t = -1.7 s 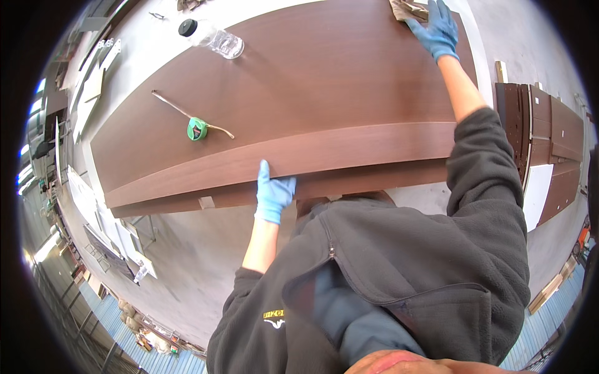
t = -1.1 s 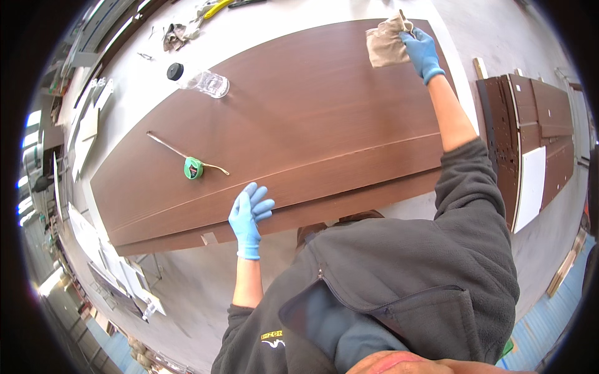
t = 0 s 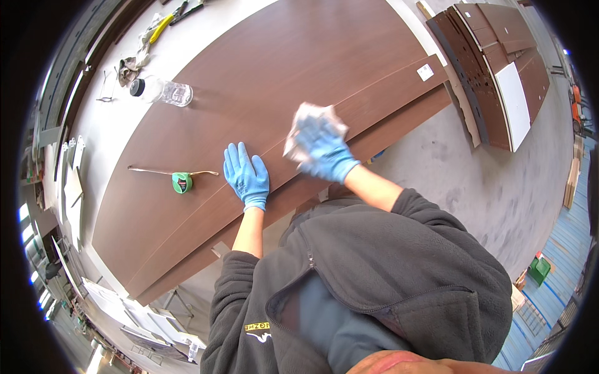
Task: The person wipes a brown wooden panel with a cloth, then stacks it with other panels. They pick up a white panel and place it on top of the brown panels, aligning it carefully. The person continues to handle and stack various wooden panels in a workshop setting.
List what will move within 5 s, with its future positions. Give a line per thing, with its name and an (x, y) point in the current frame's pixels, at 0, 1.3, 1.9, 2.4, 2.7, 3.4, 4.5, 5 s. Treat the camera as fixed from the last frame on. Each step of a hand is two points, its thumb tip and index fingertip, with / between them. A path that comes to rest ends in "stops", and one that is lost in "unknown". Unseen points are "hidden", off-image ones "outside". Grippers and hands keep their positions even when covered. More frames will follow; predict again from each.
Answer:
beige wiping cloth: (313, 129) (369, 101) (402, 79) (436, 66) (369, 99) (200, 211) (205, 207) (216, 209)
left hand: (256, 157)/(241, 143) (252, 161)/(238, 146) (252, 161)/(239, 146) (254, 161)/(240, 146) (257, 157)/(241, 144) (184, 237)/(171, 234) (144, 273)/(141, 269) (145, 267)/(136, 265)
right hand: (299, 164)/(296, 136) (368, 108)/(371, 97) (390, 83)/(401, 67) (422, 62)/(434, 55) (350, 129)/(355, 98) (211, 253)/(187, 238) (190, 234)/(187, 220) (193, 229)/(195, 220)

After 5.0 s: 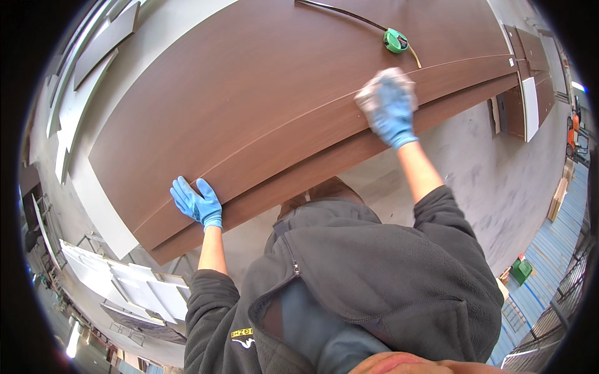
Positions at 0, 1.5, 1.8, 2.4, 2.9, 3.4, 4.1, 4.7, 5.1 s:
beige wiping cloth: (385, 93) (342, 121) (342, 121) (405, 87) (258, 152) (257, 145) (174, 196) (149, 232) (155, 210)
long narrow brown wooden panel: (332, 123) (332, 123) (332, 123) (332, 123) (332, 123) (332, 123) (332, 123) (332, 123) (188, 204)
right hand: (371, 101)/(376, 91) (391, 87)/(395, 92) (390, 88)/(393, 93) (391, 86)/(398, 75) (252, 198)/(237, 162) (233, 187)/(220, 157) (168, 233)/(152, 225) (139, 250)/(126, 246) (152, 244)/(141, 233)

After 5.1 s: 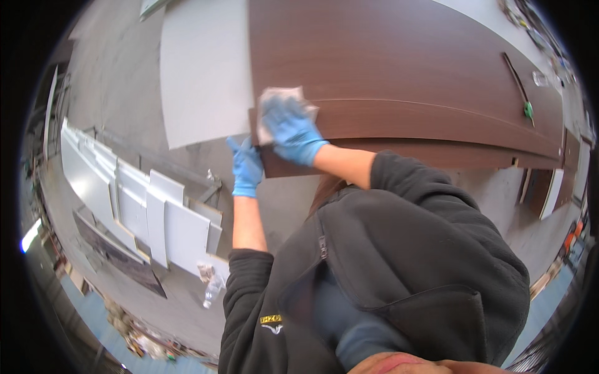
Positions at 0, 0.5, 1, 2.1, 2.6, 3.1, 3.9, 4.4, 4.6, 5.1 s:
beige wiping cloth: (282, 109) (319, 122) (434, 118) (323, 112) (262, 186) (454, 119) (322, 131) (325, 105) (316, 124) (336, 132)
long narrow brown wooden panel: (421, 122) (444, 121) (450, 121) (423, 95) (416, 112) (432, 133) (430, 127) stops
left hand: (233, 136)/(257, 127) (223, 129)/(257, 126) (238, 133)/(236, 128) (261, 89)/(261, 80) (266, 118)/(259, 113) (272, 140)/(265, 137) (240, 148)/(259, 139) (214, 164)/(250, 140) (219, 164)/(253, 141) (208, 162)/(236, 140)
right hand: (276, 142)/(269, 119) (331, 146)/(322, 136) (422, 140)/(431, 118) (311, 135)/(310, 113) (267, 188)/(259, 189) (447, 122)/(459, 108) (315, 152)/(312, 132) (313, 133)/(310, 111) (300, 156)/(291, 132) (333, 160)/(316, 148)

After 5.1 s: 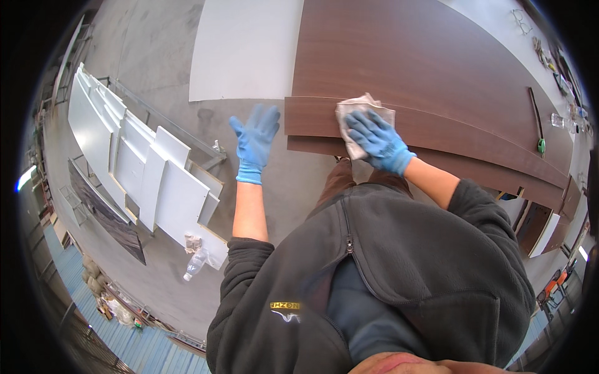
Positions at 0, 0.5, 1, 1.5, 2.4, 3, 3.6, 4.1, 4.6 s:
beige wiping cloth: (363, 122) (345, 117) (308, 112) (440, 127) (483, 140) (518, 156) (553, 173) (552, 170) (539, 162)
left hand: (230, 119)/(263, 105) (238, 123)/(272, 114) (253, 122)/(256, 115) (392, 131)/(382, 102) (373, 126)/(356, 89) (452, 94)/(452, 65) (512, 152)/(514, 129) (503, 146)/(506, 124) (546, 167)/(550, 151)
right hand: (360, 145)/(347, 129) (344, 141)/(331, 123) (308, 142)/(299, 120) (434, 135)/(443, 121) (496, 153)/(498, 148) (527, 163)/(529, 162) (554, 170)/(555, 169) (556, 171)/(557, 170) (543, 174)/(548, 164)

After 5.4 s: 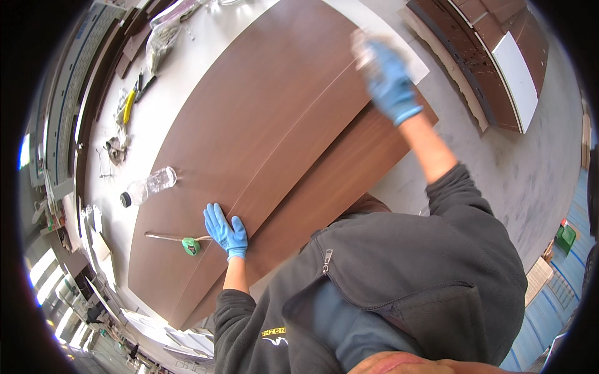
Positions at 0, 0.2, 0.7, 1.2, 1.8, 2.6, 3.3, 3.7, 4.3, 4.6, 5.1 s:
beige wiping cloth: (369, 52) (315, 120) (365, 17) (316, 29) (316, 29) (316, 29) (316, 29) (316, 29) (316, 29) hidden hidden
long narrow brown wooden panel: (276, 178) (276, 178) (276, 178) (248, 215) (239, 277) (397, 323) (527, 162) (536, 131) (545, 150) (545, 150) (553, 146)
left hand: (236, 216)/(215, 204) (235, 216)/(214, 205) (236, 215)/(215, 204) (230, 217)/(205, 215) (208, 297)/(203, 279) outside (556, 85)/(535, 54) (551, 94)/(544, 89) (558, 130)/(553, 129) (553, 135)/(550, 135) (555, 137)/(552, 137)
right hand: (369, 67)/(369, 50) (315, 131)/(308, 114) (358, 26)/(365, 8) (318, 160)/(281, 143) (353, 201)/(311, 196) (456, 247)/(460, 239) (493, 248)/(500, 245) (497, 266)/(491, 275) (507, 262)/(497, 266) (526, 241)/(519, 239) (549, 225)/(545, 223)

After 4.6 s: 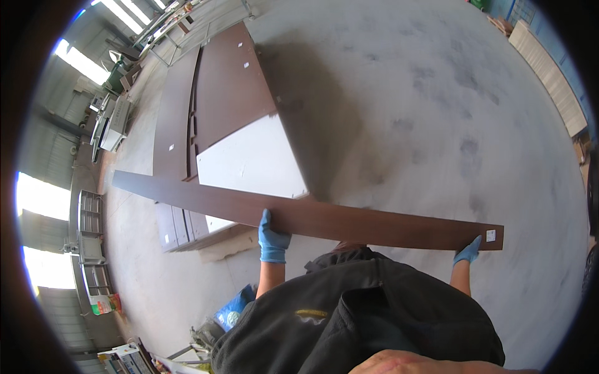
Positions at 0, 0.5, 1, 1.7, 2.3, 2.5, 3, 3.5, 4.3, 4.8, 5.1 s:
long narrow brown wooden panel: (304, 218) (330, 129) (320, 72) (292, 27) (263, 20) (254, 19) (232, 20) (220, 30) (210, 46) stops
left hand: (266, 210)/(273, 203) (311, 118)/(316, 118) (311, 63)/(312, 63) (279, 25)/(281, 26) (258, 13)/(258, 15) (249, 13)/(249, 15) (229, 21)/(228, 22) (216, 34)/(216, 37) (209, 40)/(209, 42) stops
right hand: (481, 234)/(476, 237) (485, 118)/(480, 123) (420, 25)/(421, 32) outside outside outside outside (224, 5)/(223, 7) (208, 25)/(208, 28) (210, 29)/(211, 30) (209, 31)/(211, 33)

